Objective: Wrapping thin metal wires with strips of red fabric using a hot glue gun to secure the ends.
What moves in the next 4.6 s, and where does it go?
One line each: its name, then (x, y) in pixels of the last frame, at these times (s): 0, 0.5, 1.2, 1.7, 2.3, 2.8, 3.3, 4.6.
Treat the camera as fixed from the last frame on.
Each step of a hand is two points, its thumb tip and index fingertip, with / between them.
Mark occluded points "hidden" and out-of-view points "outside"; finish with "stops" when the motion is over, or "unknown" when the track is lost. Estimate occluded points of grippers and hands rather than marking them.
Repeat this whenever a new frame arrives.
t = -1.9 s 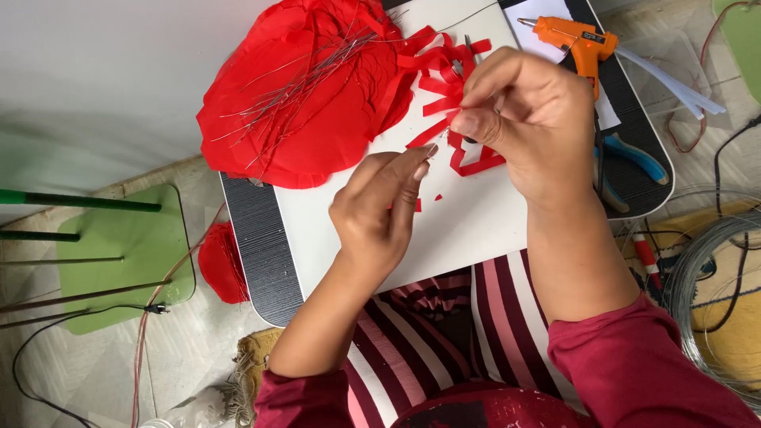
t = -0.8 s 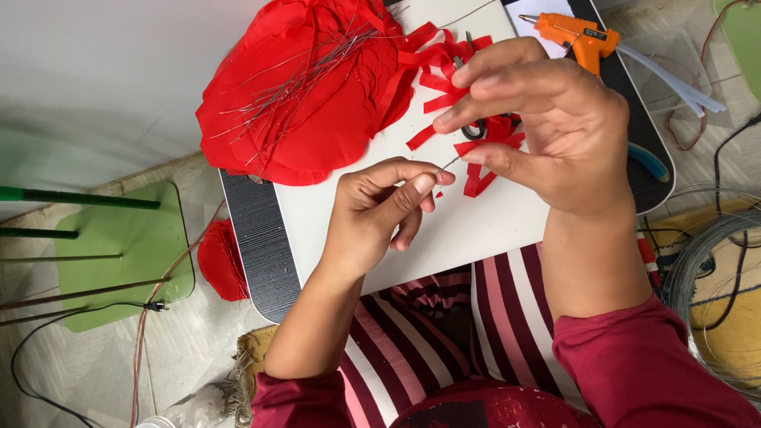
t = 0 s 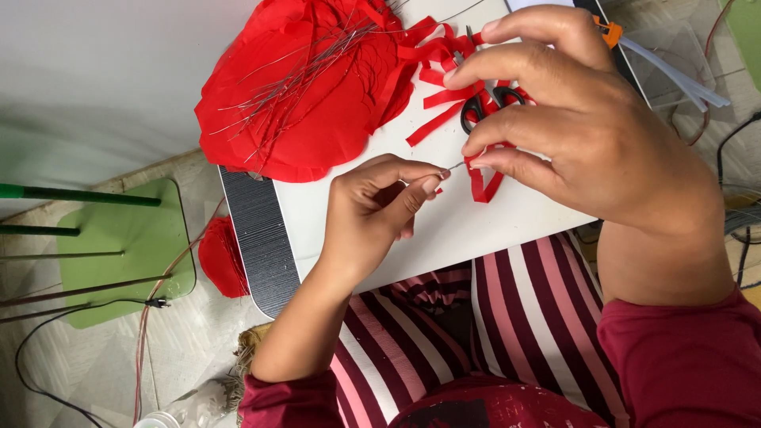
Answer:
thin metal wire: (454, 166) (445, 153) (450, 142) (447, 150) (453, 160) (469, 182) (504, 192) (374, 89)
long red fabric strip: (480, 184) (475, 182) (476, 172) (474, 170) (481, 165) (502, 149) (519, 158) (374, 128)
left hand: (433, 181)/(443, 173) (430, 178)/(425, 159) (423, 161)/(422, 153) (424, 171)/(432, 169) (441, 178)/(447, 181) (460, 167)/(471, 158) (422, 154)/(398, 153) (327, 114)/(335, 121)
right hand: (459, 158)/(477, 148) (459, 142)/(477, 137) (481, 123)/(481, 130) (487, 141)/(510, 108) (517, 136)/(470, 83) (458, 173)/(459, 173) (486, 164)/(497, 170) (384, 50)/(381, 77)

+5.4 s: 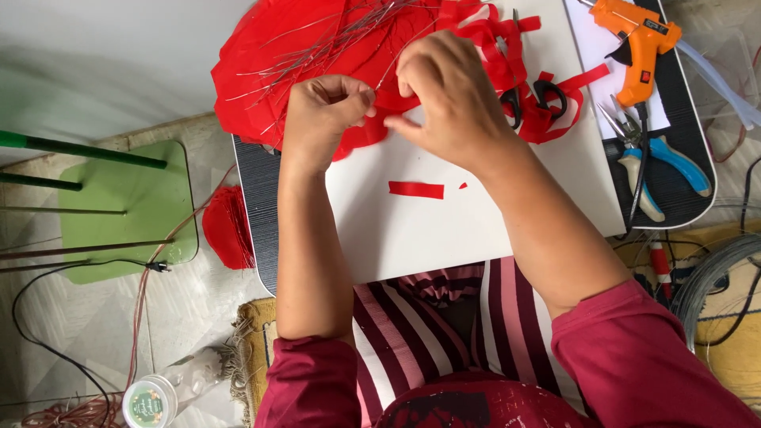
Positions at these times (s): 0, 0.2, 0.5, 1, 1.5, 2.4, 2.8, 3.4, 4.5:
thin metal wire: (392, 59) (400, 50) (402, 49) (407, 82) (423, 89) (434, 65) (426, 80) (421, 88) (419, 90)
long red fabric strip: (402, 105) (389, 102) (388, 102) (411, 97) (435, 88) (431, 76) (426, 96) (423, 112) (424, 114)
left hand: (370, 97)/(373, 101) (370, 94)/(372, 101) (373, 95)/(376, 100) (385, 109)/(389, 112) (398, 109)/(405, 107) (397, 80)/(400, 77) (395, 97)/(398, 89) (392, 106)/(392, 105) (394, 102)/(396, 103)
right hand: (383, 126)/(412, 93) (412, 89)/(406, 88) (410, 90)/(407, 94) (407, 105)/(407, 75) (417, 97)/(431, 104) (461, 68)/(436, 75) (417, 69)/(425, 79) (442, 64)/(438, 96) (420, 86)/(420, 96)

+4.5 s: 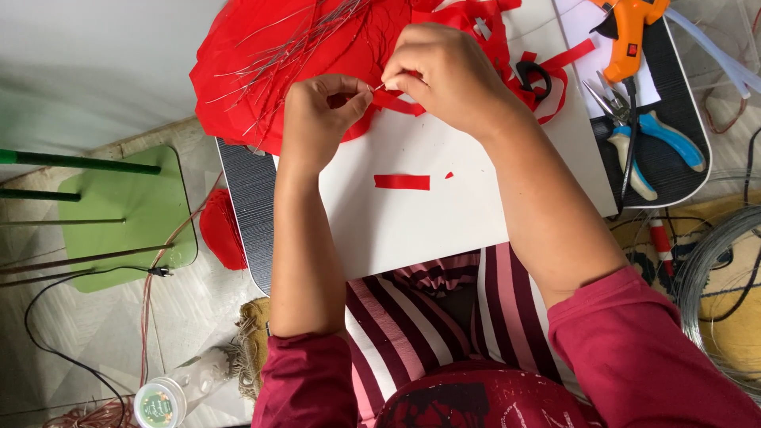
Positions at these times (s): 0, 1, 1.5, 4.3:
thin metal wire: (392, 81) (390, 70) (389, 77) (385, 20)
long red fabric strip: (400, 105) (388, 87) (392, 92) (398, 57)
left hand: (369, 95)/(371, 96) (363, 79)/(363, 73) (378, 95)/(380, 93) (369, 67)/(372, 56)
right hand: (392, 76)/(393, 86) (392, 64)/(404, 79) (398, 58)/(409, 85) (390, 42)/(390, 24)

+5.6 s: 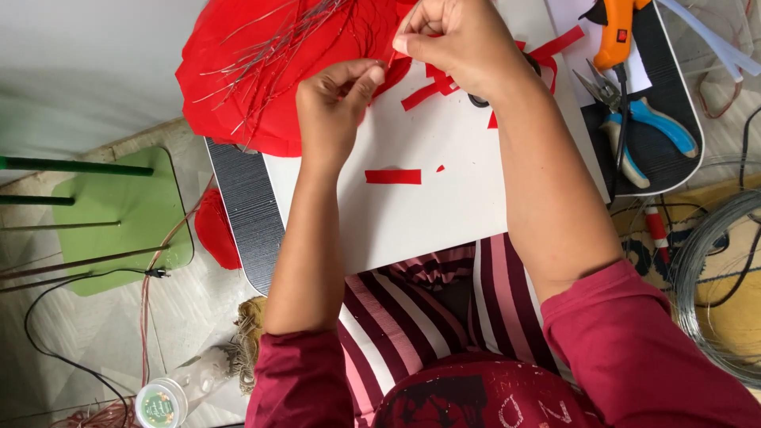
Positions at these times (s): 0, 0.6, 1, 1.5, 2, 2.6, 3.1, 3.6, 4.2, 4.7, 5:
thin metal wire: (398, 42) (397, 32) (401, 21) (388, 6) outside outside outside (413, 20) (423, 20) stops
long red fabric strip: (397, 64) (407, 55) (410, 49) (401, 58) (418, 18) (392, 25) (401, 33) (433, 63) stops
orange hot glue gun: (618, 14) (618, 14) (618, 14) (618, 14) (618, 14) outside (752, 21) (541, 77) (523, 105) (516, 102) (518, 100)
left hand: (379, 71)/(379, 64) (384, 74)/(379, 73) (381, 69)/(377, 68) (393, 83)/(394, 79) (347, 68)/(349, 61) (342, 60)/(342, 60) (373, 74)/(375, 70) (409, 90)/(414, 88) (414, 92)/(416, 88) stops
right hand: (404, 40)/(399, 45) (391, 57)/(390, 66) (388, 54)/(393, 64) (391, 56)/(404, 60) outside (598, 26)/(638, 8) (695, 77)/(694, 40) (526, 116)/(525, 105) (500, 131)/(512, 147) (489, 131)/(500, 139) (500, 130)/(508, 131)

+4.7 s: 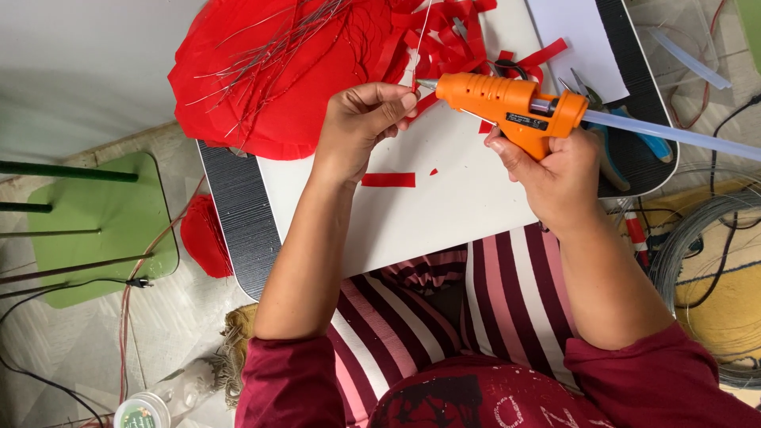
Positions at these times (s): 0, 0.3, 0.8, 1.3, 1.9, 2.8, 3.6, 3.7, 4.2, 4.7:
thin metal wire: (422, 33) (424, 34) (424, 30) (432, 30) (435, 27) (443, 29) (433, 26) (430, 29) (423, 2) outside
long red fabric strip: (426, 69) (428, 67) (428, 67) (434, 59) (434, 56) (438, 76) (442, 66) (444, 67) (435, 61) (431, 58)
orange hot glue gun: (512, 105) (513, 104) (514, 104) (523, 92) (527, 87) (532, 83) (632, 41) (692, 23) outside outside
right hand: (484, 135)/(493, 143) (494, 134)/(501, 136) (492, 131)/(502, 135) (501, 122)/(509, 127) (509, 117)/(516, 124) (511, 118)/(508, 118) (604, 82)/(610, 64) (672, 13)/(670, 14) outside/(620, 20) outside/(615, 35)

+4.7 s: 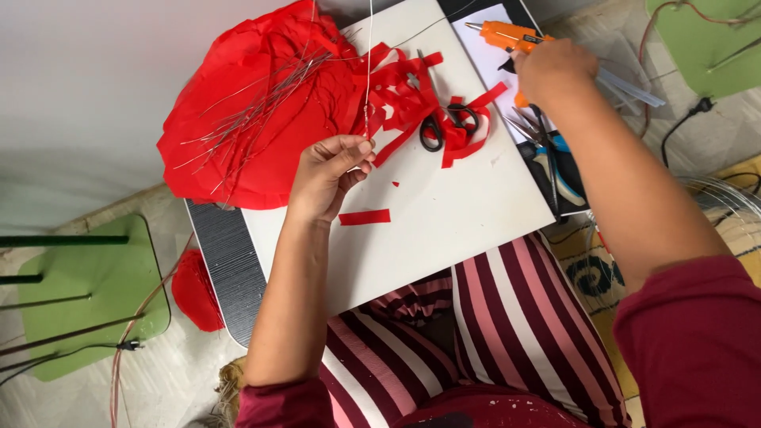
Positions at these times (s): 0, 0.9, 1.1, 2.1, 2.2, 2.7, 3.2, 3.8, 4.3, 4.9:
thin metal wire: (369, 65) (341, 49) (351, 72) (377, 76) (376, 77) (376, 73) (374, 72) (367, 78) (372, 75) (379, 82)
long red fabric strip: (386, 109) (366, 108) (359, 116) (364, 116) (362, 115) (366, 111) (374, 120) (360, 124) (362, 103) (377, 102)
orange hot glue gun: (521, 43) (505, 47) stops
left hand: (368, 147)/(369, 145) (342, 138)/(345, 135) (334, 136)/(337, 132) (336, 136)/(333, 135) (336, 135)/(332, 134) (340, 132)/(335, 132) (343, 137)/(350, 134) (322, 122)/(326, 120) (337, 130)/(341, 129) (342, 129)/(343, 127)
right hand: (516, 46)/(549, 74) (374, 122)/(370, 92) (366, 116)/(370, 111) (356, 112)/(372, 106) (356, 113)/(373, 108) (352, 112)/(373, 107) (347, 129)/(367, 119) (347, 136)/(361, 133) (355, 106)/(377, 99) (357, 104)/(387, 95)

